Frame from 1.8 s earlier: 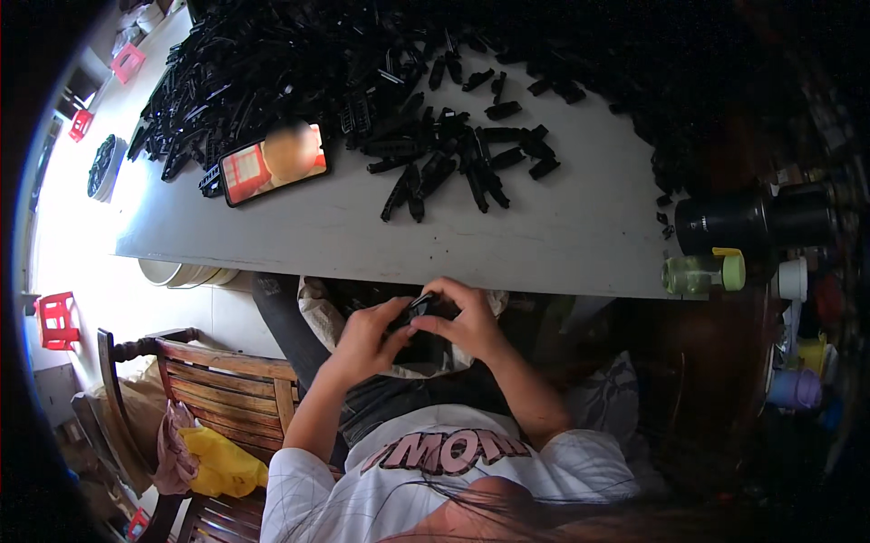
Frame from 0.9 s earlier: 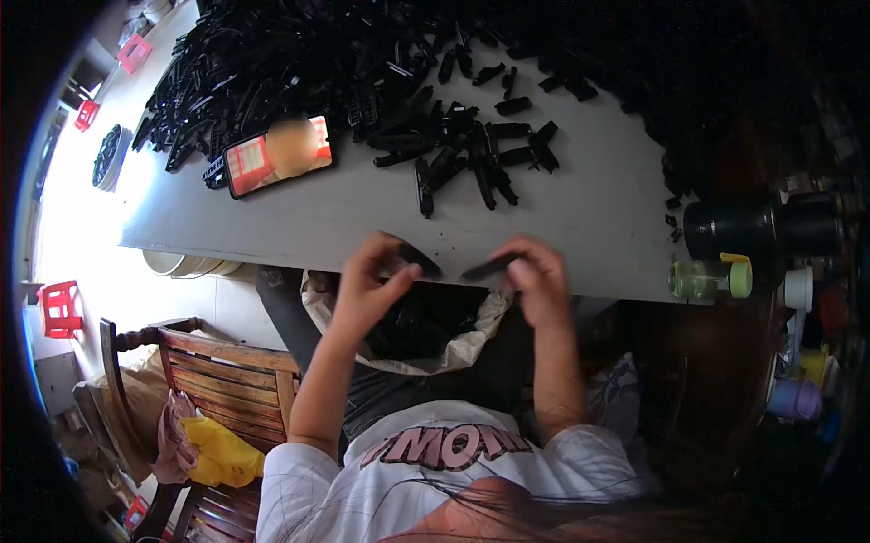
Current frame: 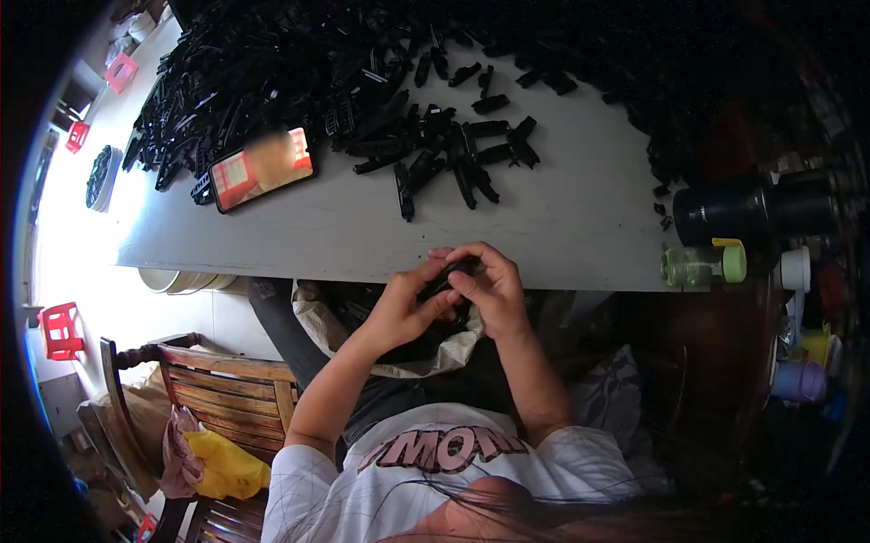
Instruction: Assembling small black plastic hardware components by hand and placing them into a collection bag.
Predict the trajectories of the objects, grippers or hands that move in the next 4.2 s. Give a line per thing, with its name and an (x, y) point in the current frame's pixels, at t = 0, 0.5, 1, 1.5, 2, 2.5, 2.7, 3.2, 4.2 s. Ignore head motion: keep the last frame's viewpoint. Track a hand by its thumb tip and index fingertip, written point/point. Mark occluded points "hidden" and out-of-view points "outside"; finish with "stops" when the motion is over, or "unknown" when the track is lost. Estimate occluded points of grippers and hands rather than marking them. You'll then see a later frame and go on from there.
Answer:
long black plastic clip body: (426, 172) (425, 178) (423, 224) (456, 257) hidden hidden hidden hidden hidden
long black plastic clip body: (404, 191) (404, 191) (404, 191) (404, 191) (403, 184) (425, 219) (429, 237) (422, 292) hidden
short black plastic cover: (523, 129) (525, 131) (522, 131) (522, 131) (522, 131) (522, 131) (522, 131) (522, 131) (467, 233)
short black plastic cover: (525, 152) (533, 151) (459, 246) (473, 250) hidden hidden hidden hidden hidden
short black plastic cover: (493, 155) (493, 155) (493, 155) (493, 155) (480, 187) (463, 228) (449, 236) (438, 283) hidden
long black plastic clip body: (465, 185) (465, 185) (465, 185) (465, 185) (465, 185) (465, 185) (465, 185) (465, 185) (446, 202)
long black plastic clip body: (484, 186) (484, 186) (484, 186) (484, 186) (484, 186) (484, 186) (484, 186) (484, 186) (499, 211)
left hand: (453, 295)/(457, 265) (411, 193)/(414, 169) (420, 215)/(426, 211) (458, 279)/(461, 248) (392, 209)/(392, 182) (435, 241)/(427, 217) (443, 252)/(438, 228) (424, 309)/(425, 272) (434, 223)/(427, 207)
right hand: (456, 270)/(452, 249) (527, 160)/(534, 136) (474, 240)/(464, 227) (461, 253)/(460, 234) (492, 160)/(483, 145) (483, 217)/(476, 196) (456, 243)/(456, 220) (430, 292)/(433, 268) (477, 236)/(474, 210)

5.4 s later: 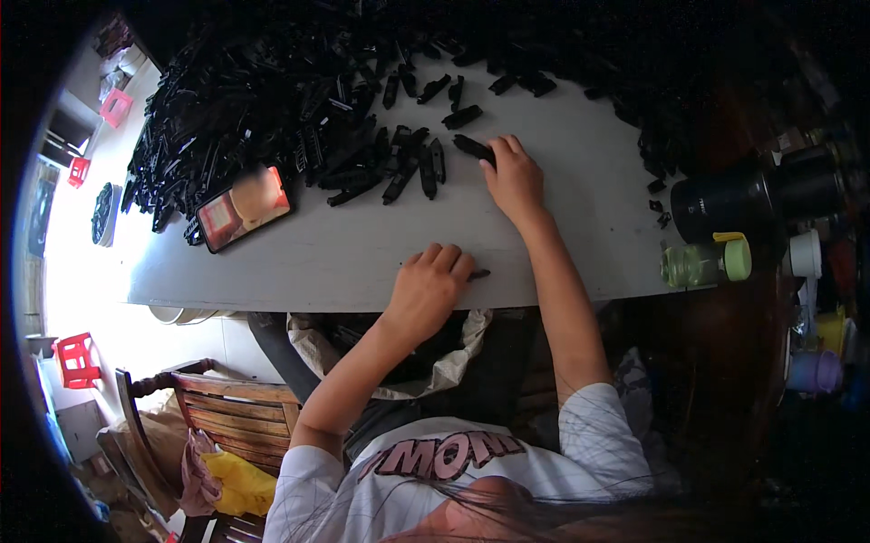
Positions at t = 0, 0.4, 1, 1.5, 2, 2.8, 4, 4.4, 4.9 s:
short black plastic cover: (473, 148) (475, 210) (444, 275) (457, 244) hidden hidden hidden hidden hidden
short black plastic cover: (462, 117) (462, 117) (462, 117) (462, 117) (462, 117) (462, 117) (472, 235) (459, 251) hidden
long black plastic clip body: (472, 276) (435, 259) (419, 260) (435, 254) hidden hidden hidden hidden hidden
long black plastic clip body: (400, 182) (400, 182) (400, 182) (400, 182) (408, 196) (398, 318) hidden hidden hidden
long black plastic clip body: (428, 174) (428, 174) (428, 174) (428, 174) (428, 174) (428, 174) (416, 233) (441, 249) hidden
short black plastic cover: (439, 162) (439, 162) (439, 162) (439, 162) (459, 164) (420, 313) hidden hidden hidden
left hand: (455, 282)/(465, 257) (436, 276)/(428, 251) (417, 274)/(424, 255) (434, 268)/(430, 237) (399, 213)/(392, 190) (399, 333)/(398, 301) (419, 251)/(415, 219) (454, 270)/(448, 243) (442, 203)/(422, 171)
right hand: (489, 161)/(491, 144) (495, 219)/(491, 211) (457, 273)/(461, 262) (456, 238)/(459, 222) (453, 159)/(467, 146) (407, 322)/(408, 298) (491, 228)/(486, 221) (455, 248)/(457, 238) (467, 147)/(466, 139)

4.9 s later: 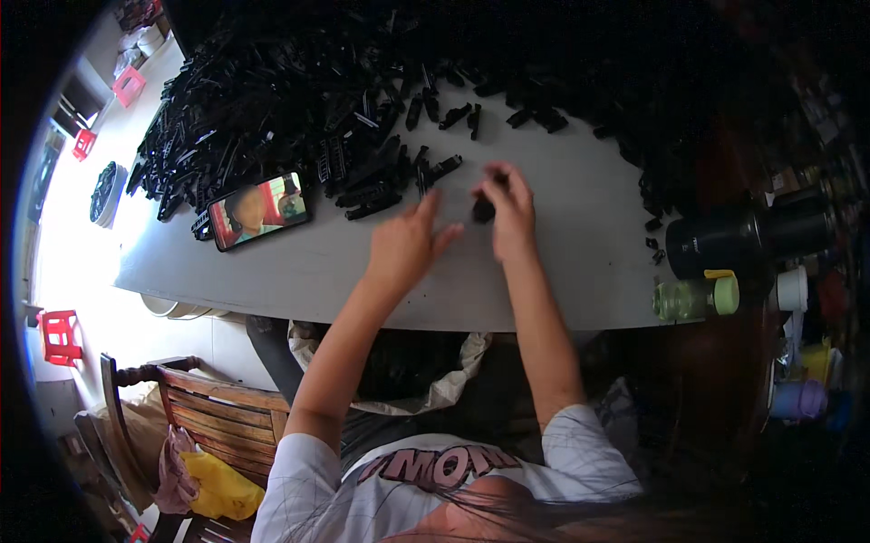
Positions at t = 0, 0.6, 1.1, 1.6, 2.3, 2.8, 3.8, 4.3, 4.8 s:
long black plastic clip body: (423, 178) (423, 220) (433, 260) (421, 320) hidden hidden hidden hidden hidden
short black plastic cover: hidden (509, 160) (468, 268) (450, 312) hidden hidden hidden hidden hidden
long black plastic clip body: hidden hidden hidden hidden hidden hidden (408, 281) (360, 294) (416, 321)
short black plastic cover: hidden hidden hidden hidden hidden hidden hidden (417, 286) (436, 323)
left hand: (457, 229)/(440, 197) (424, 240)/(418, 215) (443, 277)/(436, 253) (425, 337)/(427, 310) (432, 209)/(425, 161) (438, 193)/(439, 154) (395, 298)/(401, 276) (375, 305)/(363, 280) (426, 346)/(417, 315)
right hand: (485, 178)/(484, 170) (513, 165)/(511, 150) (452, 277)/(455, 251) (430, 323)/(436, 303) (529, 117)/(549, 98) (510, 114)/(524, 91) (474, 262)/(467, 246) (433, 298)/(425, 283) (423, 329)/(430, 308)

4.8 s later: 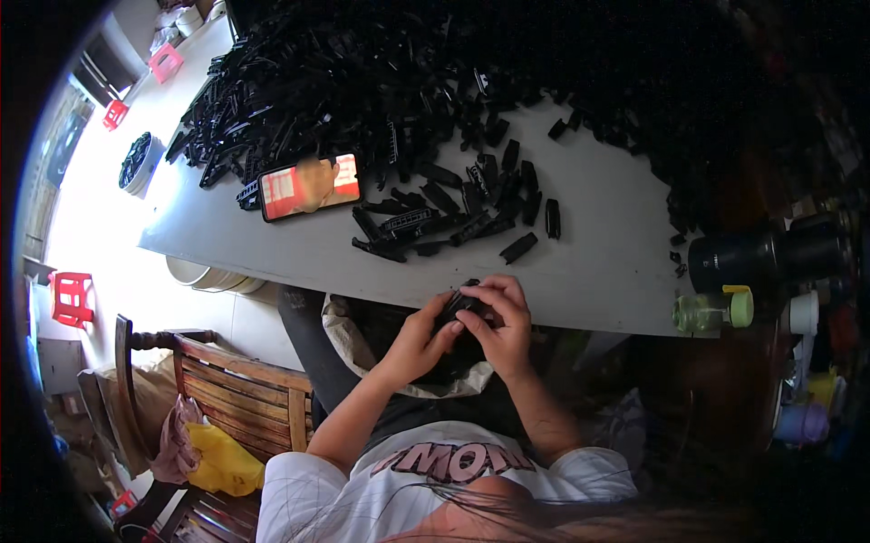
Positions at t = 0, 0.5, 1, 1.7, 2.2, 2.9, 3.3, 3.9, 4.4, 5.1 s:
short black plastic cover: (518, 247) (518, 247) (516, 248) (493, 299) (483, 309) hidden hidden hidden hidden hidden
long black plastic clip body: hidden hidden hidden (376, 253) (376, 253) (352, 243) (330, 241) (431, 320) hidden hidden
long black plastic clip body: (367, 224) (367, 224) (367, 224) (367, 224) (367, 224) (367, 224) (367, 224) (367, 224) (367, 239) (437, 292)
short black plastic cover: hidden hidden hidden hidden hidden hidden (420, 283) (452, 322) hidden hidden
short black plastic cover: hidden hidden hidden hidden hidden hidden (500, 238) (500, 238) (500, 238) (458, 300)
left hand: (462, 329)/(454, 300) (463, 332)/(469, 305) (424, 263)/(424, 228) (468, 304)/(461, 277) (460, 331)/(467, 300) (354, 261)/(335, 231) (338, 259)/(334, 239) (431, 342)/(431, 305) (356, 257)/(366, 236) (440, 322)/(439, 288)
right hand: (462, 312)/(470, 292) (471, 324)/(480, 291) (522, 264)/(523, 247) (479, 318)/(484, 292) (469, 323)/(470, 292) (480, 233)/(478, 216) (436, 280)/(433, 267) (437, 333)/(439, 301) (498, 271)/(506, 255) (443, 310)/(445, 286)

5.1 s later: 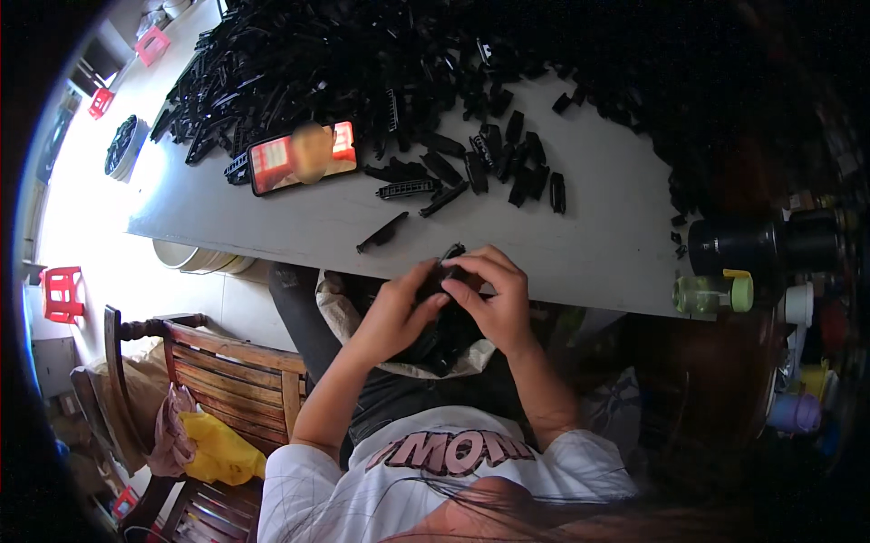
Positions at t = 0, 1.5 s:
long black plastic clip body: (382, 232) (391, 254)
short black plastic cover: (521, 187) (497, 208)
left hand: (441, 299)/(440, 263) (394, 267)/(393, 249)
right hand: (445, 286)/(447, 261) (487, 220)/(503, 196)

